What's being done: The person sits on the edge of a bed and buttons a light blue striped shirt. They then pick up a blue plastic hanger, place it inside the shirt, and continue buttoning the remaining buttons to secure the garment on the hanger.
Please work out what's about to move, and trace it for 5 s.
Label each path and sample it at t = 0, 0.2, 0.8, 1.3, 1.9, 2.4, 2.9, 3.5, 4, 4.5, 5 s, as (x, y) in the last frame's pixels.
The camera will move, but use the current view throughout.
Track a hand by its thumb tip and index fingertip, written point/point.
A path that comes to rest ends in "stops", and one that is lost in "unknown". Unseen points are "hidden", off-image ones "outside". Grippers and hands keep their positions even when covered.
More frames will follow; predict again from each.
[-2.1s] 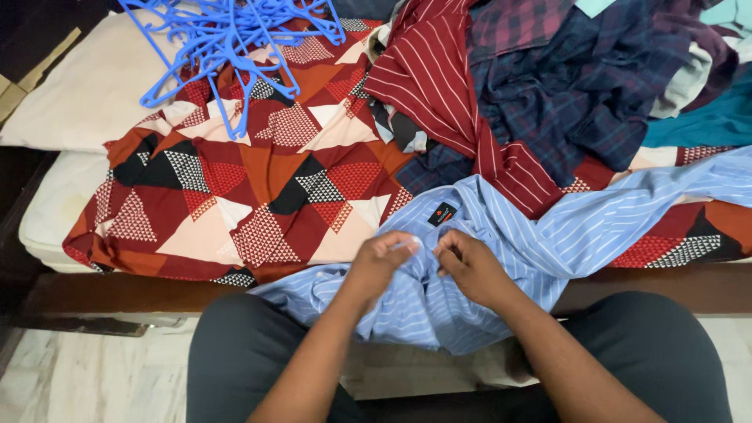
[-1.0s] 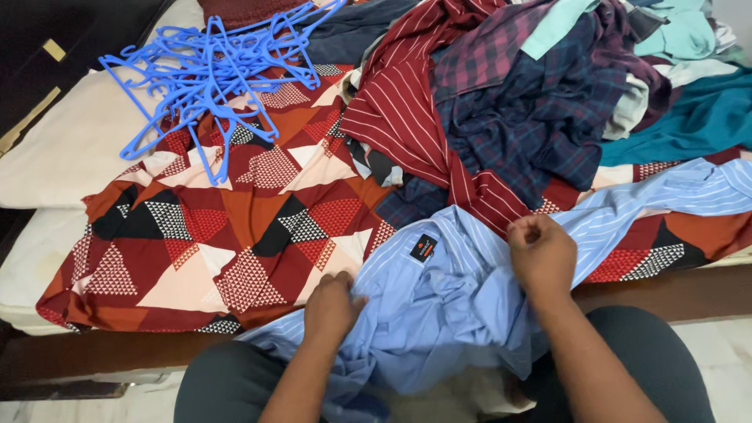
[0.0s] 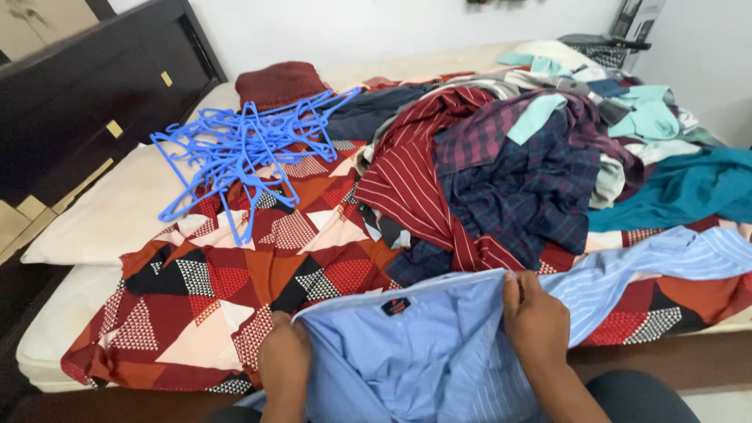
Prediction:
light blue striped shirt: (417, 352) (408, 330) (389, 218) (401, 242) (398, 247) stops
blue plastic hanger: hidden hidden (256, 122) (271, 140) (262, 166) (106, 125) (197, 190) (196, 168) (365, 206) (426, 252) (430, 251)
blue plastic hanger: hidden hidden hidden hidden (224, 169) (232, 160) (238, 172) (233, 200) (241, 228) stops
left hand: (299, 317)/(286, 315) (280, 302)/(281, 284) (297, 173)/(275, 154) (301, 184)/(288, 184) (255, 226)/(250, 231) (135, 218)/(141, 214) (126, 245)/(124, 232) (148, 275)/(153, 267) (273, 267)/(272, 262) (325, 249)/(322, 232) (303, 218)/(294, 224)
right hand: (509, 277)/(513, 282) (520, 250)/(513, 254) (417, 139)/(433, 106) (424, 178)/(430, 148) (420, 229)/(431, 195) (443, 299)/(433, 286) (439, 304)/(431, 283) (449, 289)/(441, 265) (500, 246)/(460, 257) (502, 288)/(488, 282) (494, 285)/(488, 277)

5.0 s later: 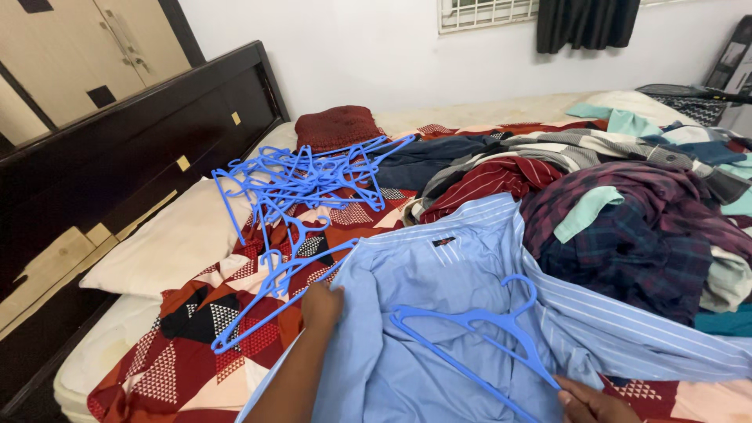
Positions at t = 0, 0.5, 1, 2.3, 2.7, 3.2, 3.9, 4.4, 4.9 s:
light blue striped shirt: (447, 323) (455, 336) (465, 371) outside outside outside outside outside outside
blue plastic hanger: (482, 341) (493, 349) outside outside outside outside outside outside (449, 414)
left hand: (342, 289)/(332, 293) (394, 347)/(388, 325) outside/(414, 417) outside outside outside outside (420, 407)/(402, 356) (404, 377)/(385, 372)
right hand: (560, 397)/(552, 381) (560, 396)/(552, 388) outside outside (495, 405)/(494, 392) (636, 413)/(635, 392) outside outside outside/(524, 405)

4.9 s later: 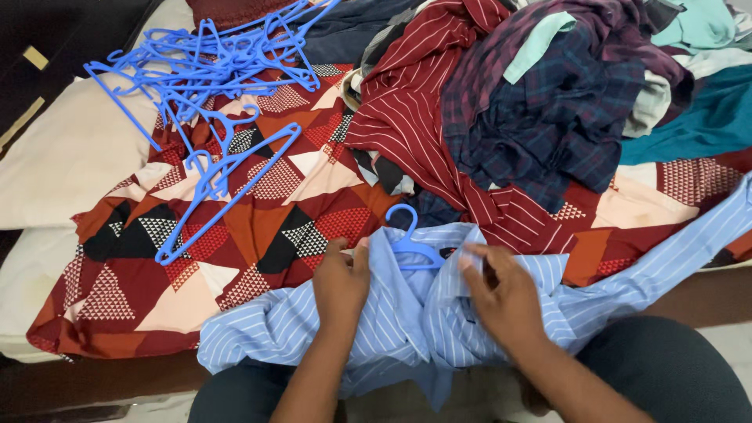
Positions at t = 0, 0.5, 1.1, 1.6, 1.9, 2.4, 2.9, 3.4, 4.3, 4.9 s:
light blue striped shirt: (417, 311) (415, 329) (433, 297) (423, 288) (420, 299) (426, 308) (423, 315) stops
blue plastic hanger: (411, 250) (413, 258) (427, 215) (433, 241) stops
left hand: (364, 246)/(346, 247) (364, 265)/(369, 247) (410, 304)/(416, 271) (402, 267)/(411, 256) (406, 275)/(410, 269) (417, 282)/(414, 279) (422, 282)/(416, 279) (419, 279)/(418, 284) stops
right hand: (467, 267)/(478, 243) (456, 290)/(472, 244) (471, 232)/(488, 194) (443, 263)/(430, 241) (445, 260)/(434, 249) (439, 298)/(441, 285) (446, 291)/(444, 280) (431, 296)/(429, 283) (431, 280)/(428, 268) (434, 278)/(436, 272)

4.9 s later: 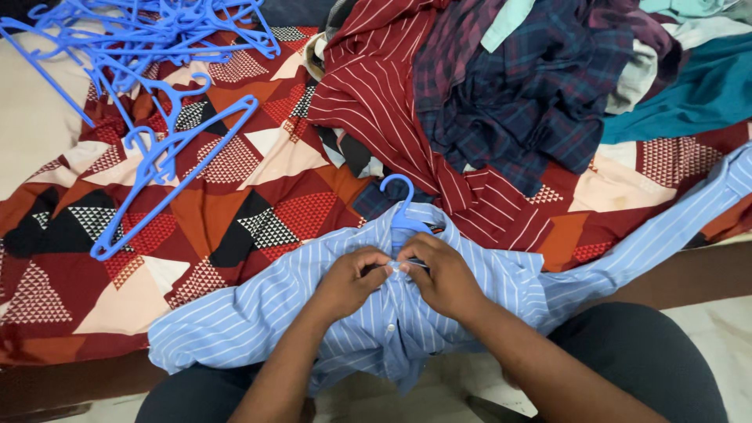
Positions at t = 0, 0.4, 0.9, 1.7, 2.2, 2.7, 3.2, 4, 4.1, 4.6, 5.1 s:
light blue striped shirt: (394, 305) (394, 307) (395, 305) (394, 321) (397, 319) (409, 319) (411, 322) (403, 322) stops
left hand: (391, 271)/(392, 273) (390, 274)/(389, 271) (398, 281)/(390, 273) (368, 357)/(368, 356) (394, 348)/(386, 339) (401, 345)/(402, 337) (408, 340)/(411, 337) (402, 336)/(406, 336) (402, 336)/(406, 336) (397, 336)/(394, 327) (398, 337)/(394, 317)
right hand: (403, 269)/(406, 262) (404, 273)/(402, 264) (404, 270)/(401, 255) (464, 301)/(463, 291) (407, 368)/(414, 343) (415, 343)/(419, 336) (419, 350)/(424, 341) (410, 355)/(413, 349) (410, 354)/(412, 347) (414, 351)/(405, 342) (408, 354)/(403, 342)

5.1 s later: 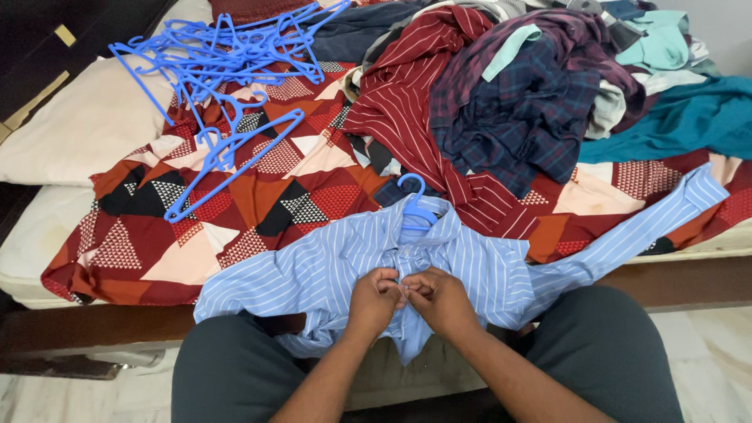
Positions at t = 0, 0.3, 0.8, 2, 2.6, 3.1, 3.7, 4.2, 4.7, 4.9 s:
light blue striped shirt: (405, 273) (406, 273) (405, 270) (404, 270) (410, 271) (422, 273) (423, 273) (445, 199) (409, 201) (409, 201)
blue plastic hanger: (417, 213) (417, 213) (417, 213) (417, 213) (417, 213) (417, 213) (422, 218) (429, 83) (376, 109) (376, 109)
left hand: (401, 287)/(398, 275) (400, 287)/(397, 275) (399, 286)/(400, 282) (400, 282)/(395, 275) (401, 281)/(398, 268) (410, 275)/(412, 263) (414, 226)/(424, 208) (435, 110)/(443, 65) (406, 173)/(396, 158) (382, 284)/(363, 256)
right hand: (408, 293)/(405, 285) (406, 296)/(405, 283) (407, 294)/(407, 280) (408, 285)/(403, 279) (432, 271)/(433, 265) (416, 309)/(423, 299) (420, 321)/(428, 319) (443, 256)/(453, 250) (447, 259)/(456, 236) (453, 273)/(457, 248)

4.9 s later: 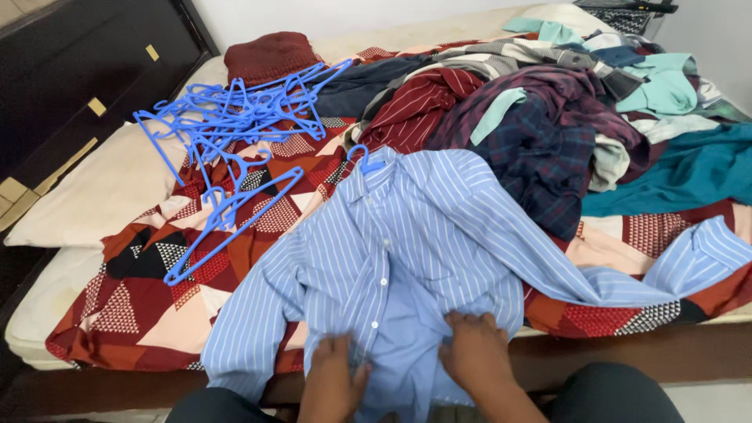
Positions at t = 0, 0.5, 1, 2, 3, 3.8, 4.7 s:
light blue striped shirt: (394, 270) (397, 290) (393, 295) (395, 296) (386, 294) stops
left hand: (372, 358)/(354, 327) (393, 338)/(396, 347) (369, 326)/(372, 333) (359, 366)/(353, 362) (370, 336)/(368, 325) (378, 329)/(375, 324) (388, 330)/(392, 329)
right hand: (446, 345)/(450, 317) (408, 401)/(414, 376) outside (430, 404)/(441, 374) (382, 349)/(398, 358) (394, 332)/(402, 332) (393, 337)/(399, 332)

